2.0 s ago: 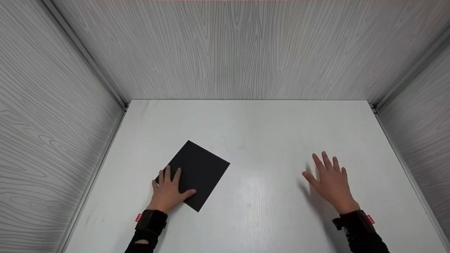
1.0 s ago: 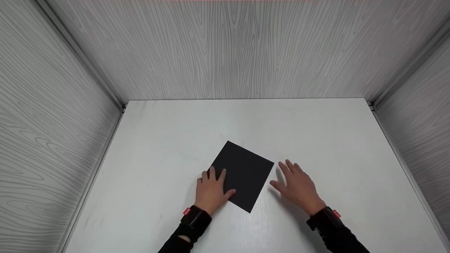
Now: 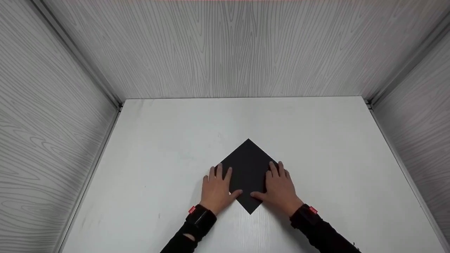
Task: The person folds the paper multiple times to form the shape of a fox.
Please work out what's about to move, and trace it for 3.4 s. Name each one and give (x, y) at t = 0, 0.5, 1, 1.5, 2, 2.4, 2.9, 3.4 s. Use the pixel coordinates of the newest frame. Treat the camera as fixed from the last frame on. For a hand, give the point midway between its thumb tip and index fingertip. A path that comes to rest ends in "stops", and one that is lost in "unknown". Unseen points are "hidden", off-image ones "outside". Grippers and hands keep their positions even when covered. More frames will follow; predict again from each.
black origami paper: (249, 174) (251, 173) (254, 166) (254, 162) stops
left hand: (233, 175) (235, 178) (238, 171) stops
right hand: (258, 179) (257, 178) (260, 170) (259, 166) (259, 162) (254, 138) (247, 131) (246, 130)

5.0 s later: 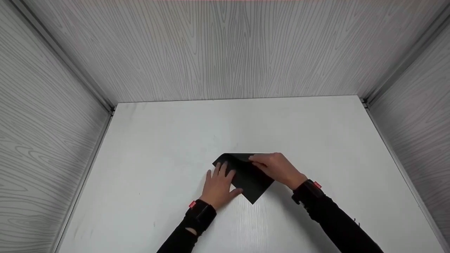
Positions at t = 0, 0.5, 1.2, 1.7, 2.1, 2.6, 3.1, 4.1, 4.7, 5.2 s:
left hand: (235, 177) (235, 179) (229, 182) stops
right hand: (249, 159) (248, 175) (249, 186) (250, 186) (252, 186) (252, 187) (252, 188) (248, 181) stops

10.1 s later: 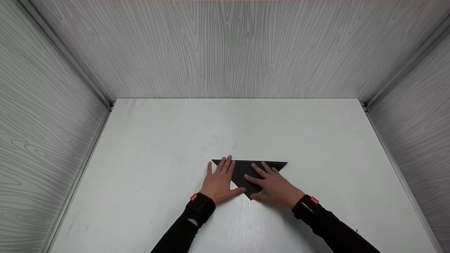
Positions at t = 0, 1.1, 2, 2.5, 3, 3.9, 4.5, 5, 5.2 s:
right hand: (246, 183) (241, 157) (239, 157) (239, 157) (251, 157) (270, 156) (283, 157) (288, 159) (291, 160)

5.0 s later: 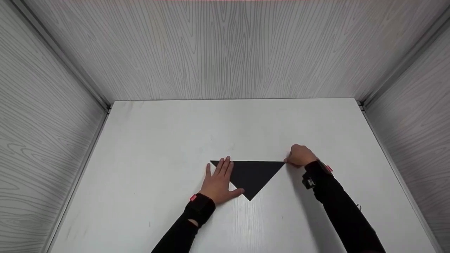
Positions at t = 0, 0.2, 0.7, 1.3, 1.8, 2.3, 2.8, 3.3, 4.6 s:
right hand: (286, 159) (289, 160) (285, 151) (256, 158) stops

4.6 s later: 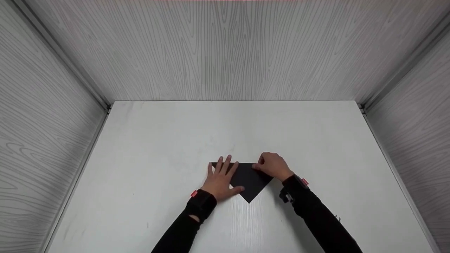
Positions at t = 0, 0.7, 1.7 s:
right hand: (254, 163) (254, 162) (258, 154)

